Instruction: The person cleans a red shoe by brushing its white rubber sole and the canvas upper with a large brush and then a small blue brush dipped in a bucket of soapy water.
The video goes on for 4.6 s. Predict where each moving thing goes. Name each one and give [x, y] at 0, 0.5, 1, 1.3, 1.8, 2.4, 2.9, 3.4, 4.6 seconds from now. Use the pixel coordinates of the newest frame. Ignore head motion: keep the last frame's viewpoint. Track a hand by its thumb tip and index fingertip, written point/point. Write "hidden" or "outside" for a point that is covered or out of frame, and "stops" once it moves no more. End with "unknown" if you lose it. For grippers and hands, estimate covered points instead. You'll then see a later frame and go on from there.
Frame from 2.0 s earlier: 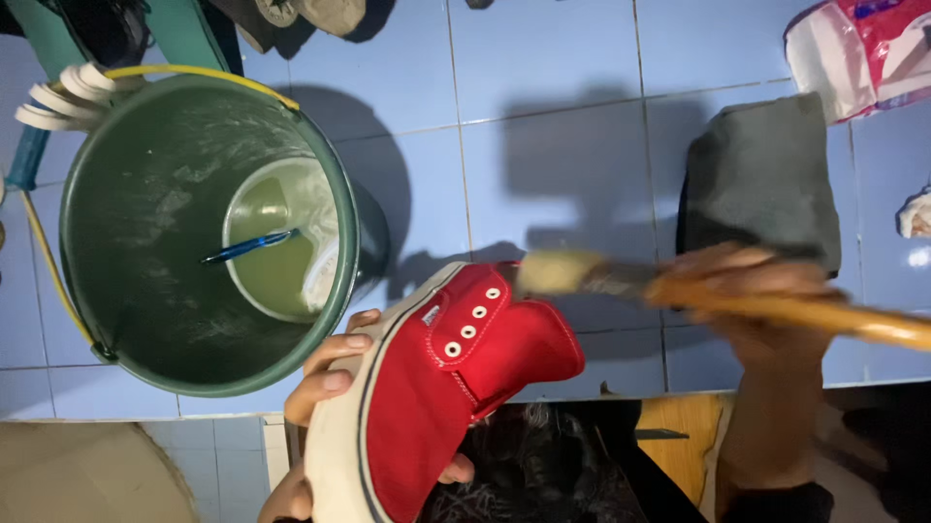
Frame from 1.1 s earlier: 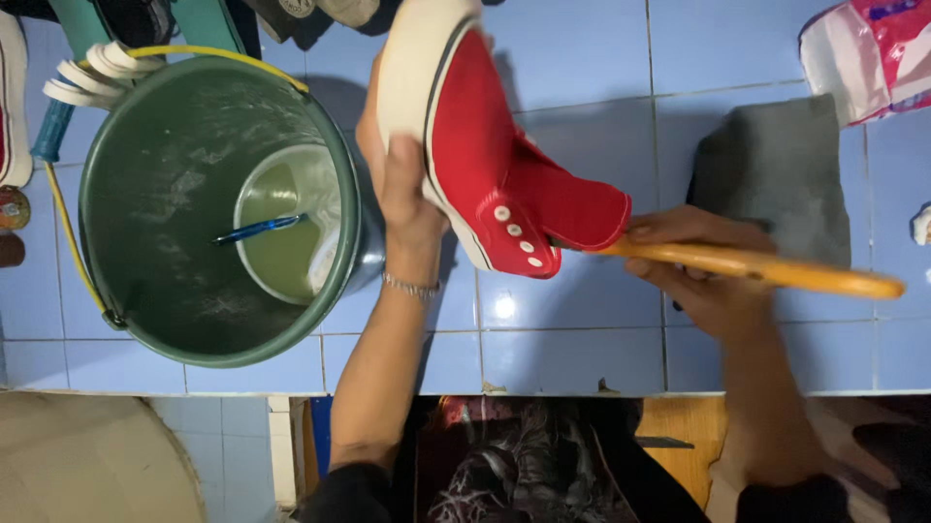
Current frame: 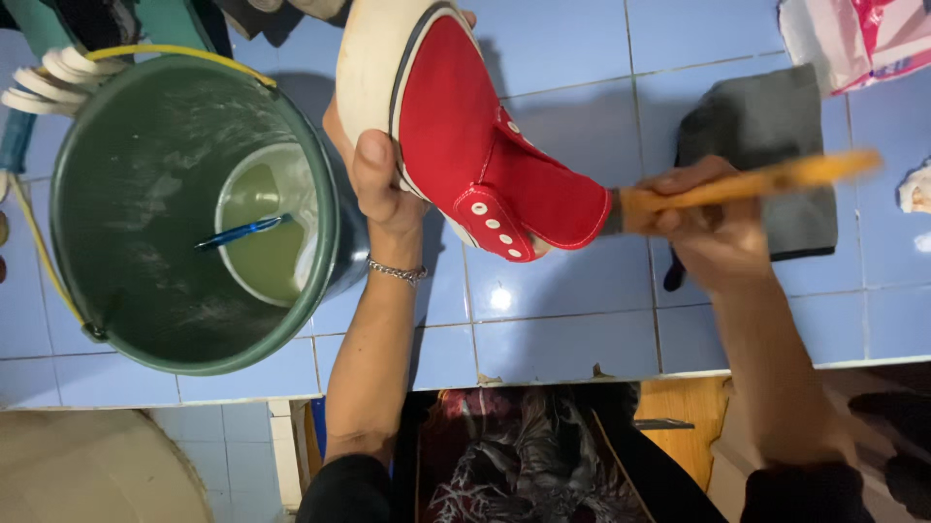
red canvas shoe: [454, 134] [448, 141] [461, 139] [459, 136] [469, 157] [465, 161] [448, 167] [443, 170] [501, 238]
large orange-handled paintbrush: [698, 195] [678, 235] [682, 253] [664, 275] [663, 299] [707, 262] [682, 253] [673, 248] [729, 164]
left hand: [378, 141]/[401, 62] [366, 156]/[382, 58] [380, 169]/[400, 53] [385, 180]/[401, 55] [386, 198]/[399, 20] [378, 203]/[385, 25] [361, 202]/[376, 32] [353, 205]/[380, 29] [523, 247]/[472, 157]
right hand: [660, 229]/[666, 204] [627, 264]/[627, 242] [615, 266]/[614, 247] [593, 280]/[604, 265] [600, 295]/[608, 282] [638, 273]/[648, 252] [633, 273]/[640, 251] [637, 269]/[644, 243] [732, 152]/[748, 145]

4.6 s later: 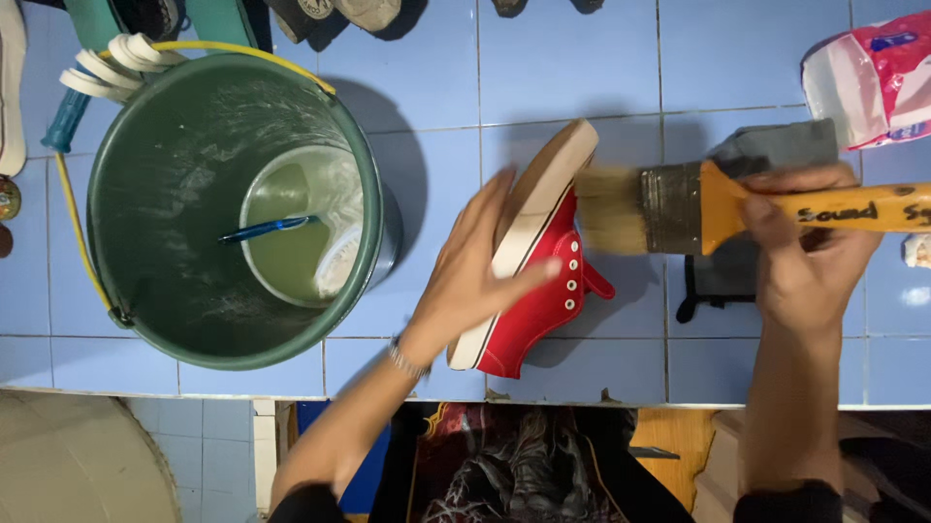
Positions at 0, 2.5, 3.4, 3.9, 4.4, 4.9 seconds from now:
red canvas shoe: [531, 259] [531, 245] [531, 229] [524, 225] [526, 235] [529, 219]
large orange-handled paintbrush: [756, 208] [684, 353] [653, 406] [752, 237] [767, 204] [716, 260]
left hand: [554, 269]/[508, 178] [508, 368]/[477, 302] [442, 292]/[463, 280] [438, 286]/[462, 272] [450, 301]/[467, 265] [521, 348]/[498, 329]
right hand: [760, 196]/[775, 191] [631, 361]/[624, 362] [616, 410]/[628, 389] [719, 256]/[752, 265] [752, 195]/[778, 197] [707, 261]/[740, 252]

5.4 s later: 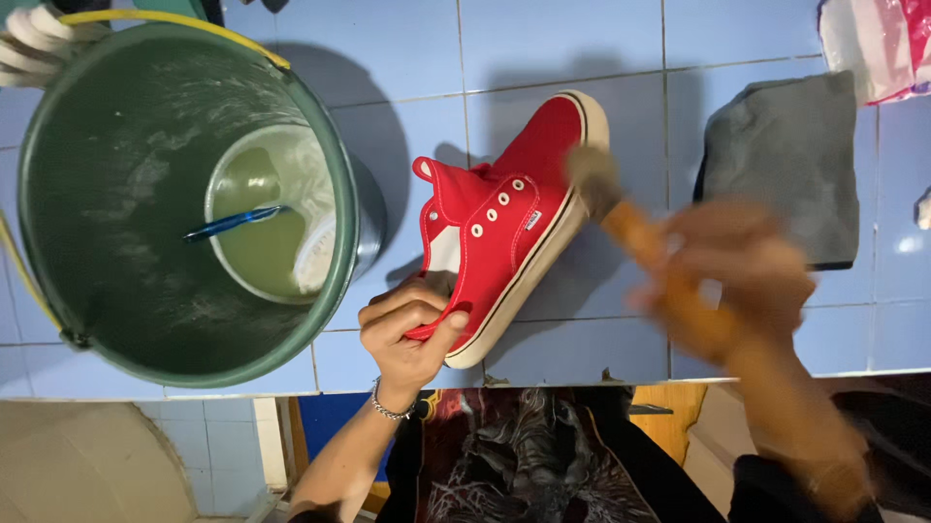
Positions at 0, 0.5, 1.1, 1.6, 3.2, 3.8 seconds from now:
red canvas shoe: [509, 225] [514, 225] [486, 226] [500, 228] [537, 239] [537, 227]
large orange-handled paintbrush: [691, 298] [698, 417] [708, 363] [681, 404] [682, 300] [702, 250]
left hand: [463, 314]/[439, 339] [440, 297]/[428, 342] [387, 265]/[391, 326] [399, 281]/[401, 333] [514, 323]/[501, 313] [500, 309]/[478, 338]
right hand: [668, 275]/[671, 287] [649, 430]/[658, 411] [682, 399]/[714, 378] [641, 405]/[634, 381] [640, 268]/[716, 270] [680, 242]/[729, 233]

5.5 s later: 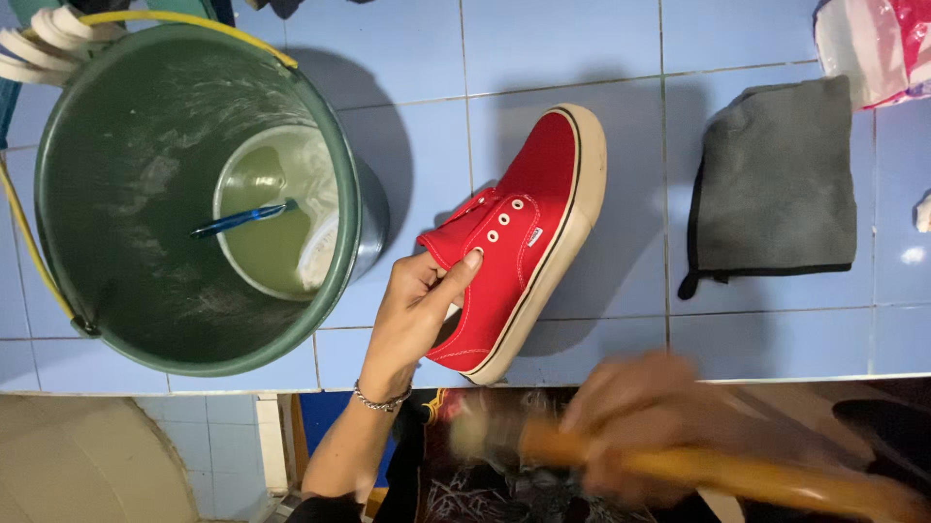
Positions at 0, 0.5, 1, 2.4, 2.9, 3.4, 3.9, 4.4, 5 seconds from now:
red canvas shoe: [516, 244] [511, 242] [500, 237] [482, 221] [476, 220] [476, 230] [500, 286] [499, 287] [509, 282]
large orange-handled paintbrush: [655, 462] [640, 441] [652, 326] [676, 290] [713, 264] [673, 263] [751, 170] [809, 143] [739, 84]
left hand: [476, 262]/[445, 302] [469, 266]/[442, 307] [455, 255]/[443, 286] [428, 240]/[440, 239] [428, 238]/[433, 244] [430, 249]/[437, 245] [450, 322]/[432, 360] [460, 339]/[439, 378] [490, 363]/[470, 362]
right hand: [587, 419]/[617, 425] [649, 407]/[595, 425] [697, 342]/[632, 332] [670, 320]/[672, 285] [685, 242]/[714, 251] [642, 263]/[674, 256] [764, 150]/[795, 158] [862, 137]/[841, 151] [718, 54]/[760, 63]

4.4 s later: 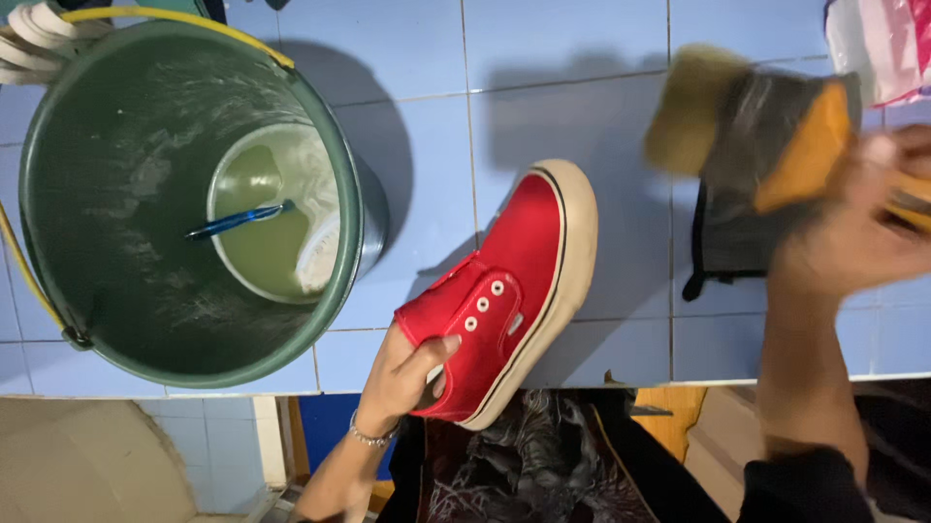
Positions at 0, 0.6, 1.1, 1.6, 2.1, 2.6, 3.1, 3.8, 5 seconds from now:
red canvas shoe: [506, 295] [516, 289] [529, 263] [564, 257] [563, 275] [543, 285] [536, 277] [527, 259] [562, 161]
large orange-handled paintbrush: [829, 153] [761, 92] [746, 97] [772, 168] [795, 183] [739, 287] [713, 282] [769, 282] [581, 338]
left hand: [466, 347]/[444, 387] [496, 371]/[476, 370] [525, 344]/[493, 350] [568, 381]/[561, 337] [595, 212]/[525, 225] [582, 165]/[521, 189] [569, 155]/[519, 175] [524, 165]/[519, 105] [560, 131]/[540, 41]
right hand: [886, 148]/[862, 161] [740, 60]/[784, 70] [724, 72]/[756, 75] [800, 133]/[837, 114] [846, 150]/[877, 137] [760, 277]/[758, 256] [811, 309]/[825, 249] [774, 286]/[762, 270] [574, 368]/[557, 352]

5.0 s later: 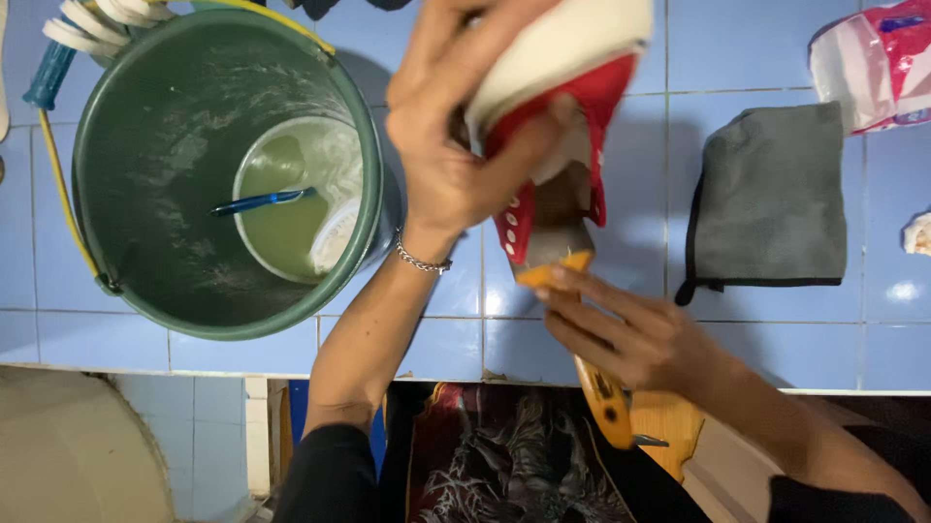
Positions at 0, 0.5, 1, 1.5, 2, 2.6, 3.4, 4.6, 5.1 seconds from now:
red canvas shoe: [560, 116] [582, 121] [568, 120] [600, 161] [619, 173] [536, 201] [499, 204] stops
large orange-handled paintbrush: [575, 312] [601, 314] [580, 308] [569, 335] [572, 385] [743, 334] [608, 210] [592, 216] [592, 216]
left hand: [560, 100]/[544, 10] [597, 115]/[604, 20] [574, 101]/[558, 16] [593, 145]/[642, 75] [604, 163]/[678, 87] [544, 96]/[538, 13] [470, 123]/[481, 93] [477, 123]/[484, 152] [480, 121]/[476, 168]
right hand: [567, 339]/[551, 326] [577, 337]/[564, 337] [565, 320]/[560, 336] [566, 349]/[542, 335] [556, 384]/[552, 367] [756, 364]/[762, 335] [623, 269]/[589, 235] [536, 128]/[528, 137] [533, 134]/[536, 133]

